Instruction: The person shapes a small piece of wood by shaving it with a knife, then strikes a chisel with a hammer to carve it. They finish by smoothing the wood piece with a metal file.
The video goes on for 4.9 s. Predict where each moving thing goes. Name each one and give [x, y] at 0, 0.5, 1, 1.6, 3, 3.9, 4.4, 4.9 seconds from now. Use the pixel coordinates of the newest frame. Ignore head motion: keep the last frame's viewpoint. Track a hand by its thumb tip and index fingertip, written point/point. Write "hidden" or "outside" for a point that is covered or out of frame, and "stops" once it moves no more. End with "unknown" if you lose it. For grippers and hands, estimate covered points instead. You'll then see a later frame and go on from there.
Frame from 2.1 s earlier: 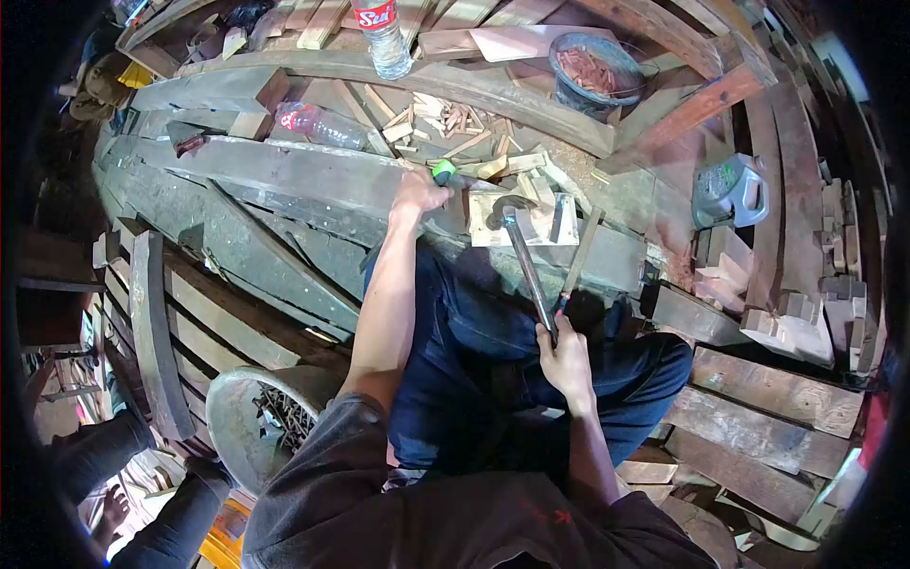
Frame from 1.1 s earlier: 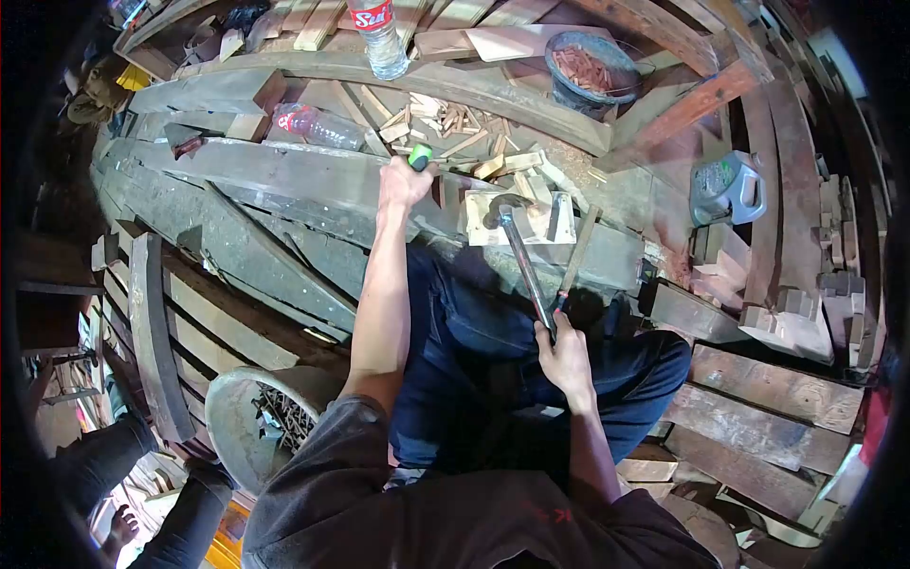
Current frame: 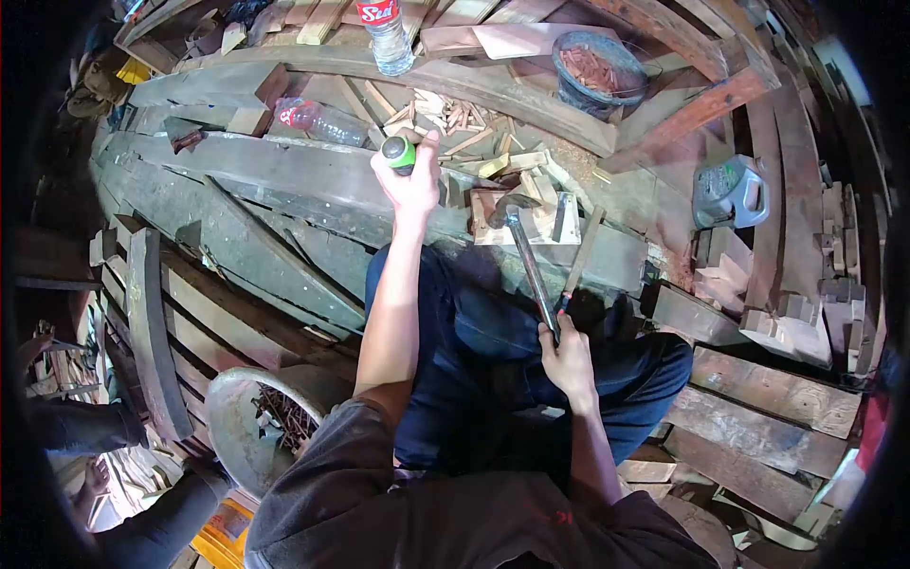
green-handled chisel: [402, 156] [408, 158] [411, 155] [418, 155] [436, 160] stops
metal claw hammer: [530, 265] [531, 266] [530, 265] [535, 262] [524, 206] stops
left hand: [431, 134]/[424, 156] [434, 132]/[423, 154] [439, 131]/[429, 149] [441, 132]/[438, 151] [460, 138]/[451, 153] [456, 139]/[455, 140] [453, 143]/[446, 144] [455, 142]/[454, 142]
right hand: [545, 327]/[553, 325] [546, 326]/[554, 331] [545, 327]/[554, 324] [551, 323]/[558, 327] [589, 326]/[610, 308] [589, 319]/[609, 306] [587, 319]/[610, 308] [587, 313]/[610, 295]

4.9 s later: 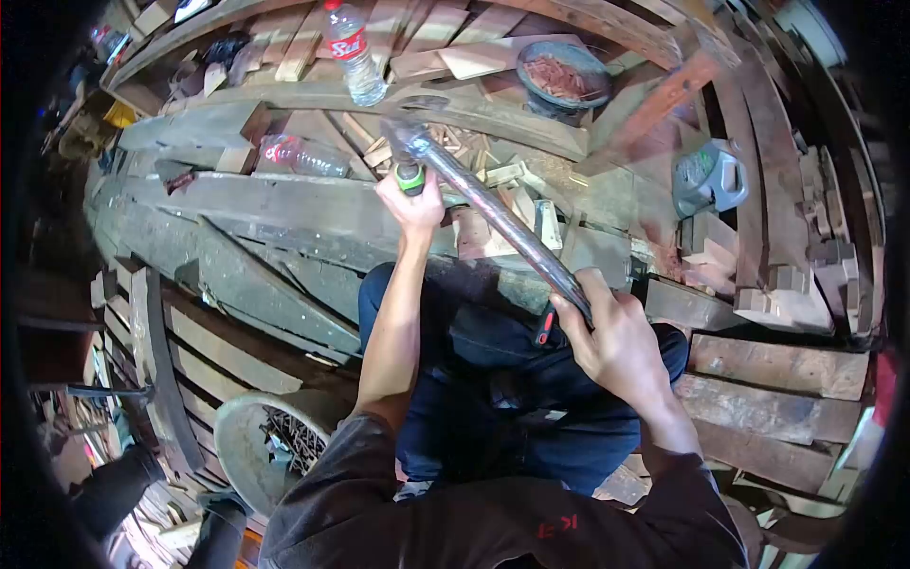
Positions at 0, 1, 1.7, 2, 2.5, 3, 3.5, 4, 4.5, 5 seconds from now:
green-handled chisel: [411, 181] [409, 184] [414, 182] [415, 180] [416, 184] [421, 186] [422, 191] stops
metal claw hammer: [491, 213] [497, 219] [490, 208] [495, 205] [486, 207] [494, 210] [579, 162] [591, 167] [548, 184] [555, 190]
left hand: [426, 165]/[425, 164] [429, 156]/[420, 176] [432, 161]/[427, 171] [430, 160]/[428, 157] [440, 159]/[433, 187] [444, 159]/[439, 178] [449, 171]/[439, 166] stops
right hand: [557, 306]/[578, 288] [564, 310]/[586, 302] [565, 306]/[585, 293] [566, 306]/[586, 291] [561, 311]/[581, 305] [566, 306]/[583, 290] [626, 280]/[634, 290] [643, 290]/[651, 307] [603, 298]/[611, 307] [592, 318]/[605, 322]

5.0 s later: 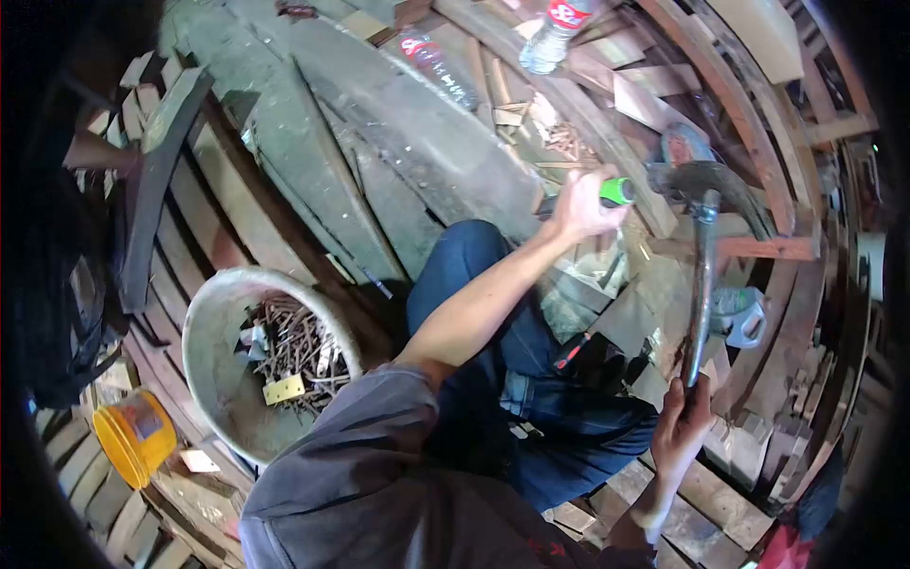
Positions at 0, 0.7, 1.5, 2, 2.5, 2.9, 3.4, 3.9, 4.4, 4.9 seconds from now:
green-handled chisel: [589, 199] [581, 198] [585, 197] [585, 197] [585, 195] [559, 161] [568, 167] [577, 186] [568, 183] [554, 184]
metal claw hammer: [704, 277] [705, 276] [678, 273] [694, 273] [713, 280] [711, 305] [666, 322] [603, 306] [593, 299] [585, 300]
small wedge-shaped wood piece: hidden hidden hidden hidden hidden hidden [601, 218] [664, 255] [663, 258] [659, 268]
left hand: [627, 200]/[617, 184] [625, 200]/[612, 189] [623, 195]/[613, 184] [623, 200]/[611, 182] [622, 193]/[612, 182] [574, 155]/[558, 156] [586, 132]/[570, 133] [581, 96]/[567, 134] [557, 71]/[550, 116] [527, 68]/[533, 116]
right hand: [677, 381]/[679, 388] [676, 374]/[675, 383] [669, 371]/[672, 371] [670, 370]/[672, 372] [687, 378]/[683, 386] [679, 390]/[675, 395] [644, 388]/[641, 394] [593, 336]/[583, 347] [584, 328]/[575, 338] [574, 329]/[568, 336]

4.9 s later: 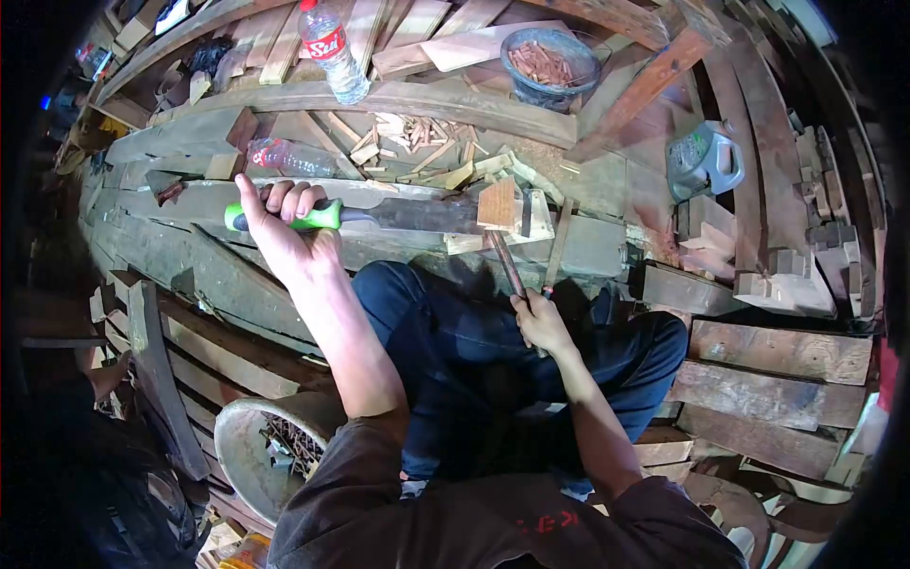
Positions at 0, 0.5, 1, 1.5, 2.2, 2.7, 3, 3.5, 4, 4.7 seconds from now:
green-handled chisel: [348, 216] [342, 223] [391, 257] [415, 333] [376, 160] [409, 197] [402, 211] stops
small wedge-shaped wood piece: [496, 205] [502, 208] [551, 238] [546, 241] [577, 231] [568, 233] [570, 241] [543, 249] [497, 232] [512, 237]
flat steel blade strip: [526, 215] [526, 215] [526, 215] [526, 215] [526, 215] [526, 215] [526, 215] [526, 215] [526, 215] [556, 205]
left hand: [232, 183]/[261, 206] [218, 192]/[248, 223] [216, 226]/[271, 249] [220, 427]/[290, 378] [403, 142]/[387, 148] [450, 191]/[439, 173] [439, 197]/[433, 183] [532, 257]/[554, 221] [486, 229]/[498, 223] [506, 230]/[516, 218]
right hand: [513, 298]/[517, 305] [512, 307]/[524, 301] [575, 230]/[549, 227] [564, 232]/[533, 220] [593, 222]/[572, 230] [583, 223]/[554, 220] [587, 232]/[560, 230] [558, 240]/[539, 240] [547, 246]/[552, 249] [558, 223]/[557, 228]

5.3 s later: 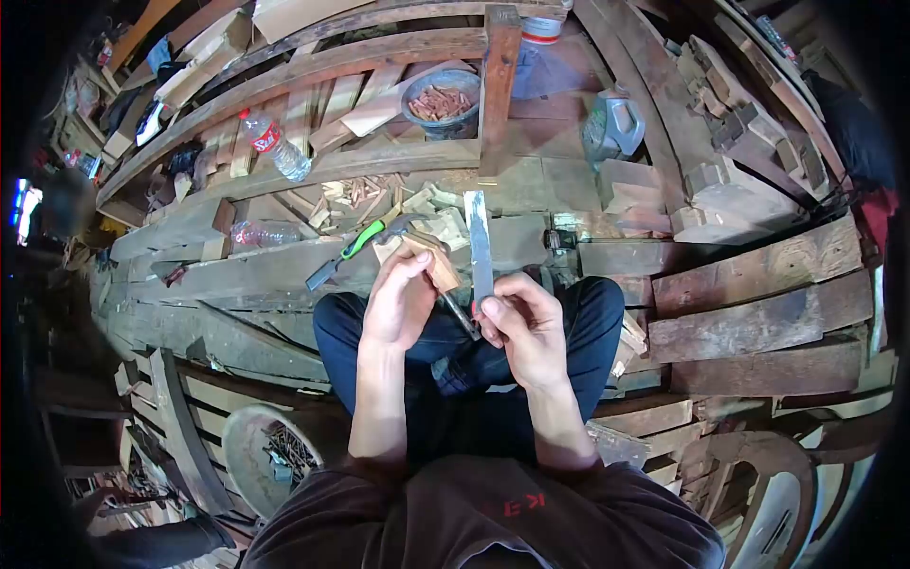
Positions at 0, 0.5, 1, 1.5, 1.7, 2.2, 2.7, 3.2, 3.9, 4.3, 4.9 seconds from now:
small wedge-shaped wood piece: [434, 262] [436, 302] [425, 312] [436, 293] [438, 293] [467, 323] [467, 335] [433, 315] [439, 323] [447, 324] [450, 320]
flat steel blade strip: [481, 249] [569, 301] [584, 292] [474, 270] [468, 271] [483, 310] [506, 301] [499, 307] [481, 312] stops
left hand: [421, 254]/[435, 240] [419, 280]/[438, 278] [417, 289]/[431, 298] [466, 296]/[467, 293] [469, 300]/[467, 294] [476, 327]/[476, 331] [479, 311]/[494, 324] [427, 299]/[437, 294] [439, 311]/[448, 289] [450, 312]/[454, 301] [449, 302]/[459, 295]
right hand: [486, 304]/[487, 300] [580, 308]/[567, 322] [567, 334]/[551, 345] [487, 312]/[492, 311] [481, 316]/[488, 313] [503, 299]/[478, 292] [517, 291]/[511, 291] [503, 298]/[516, 308] [481, 304]/[499, 313] [486, 300]/[500, 309] [490, 297]/[503, 306]

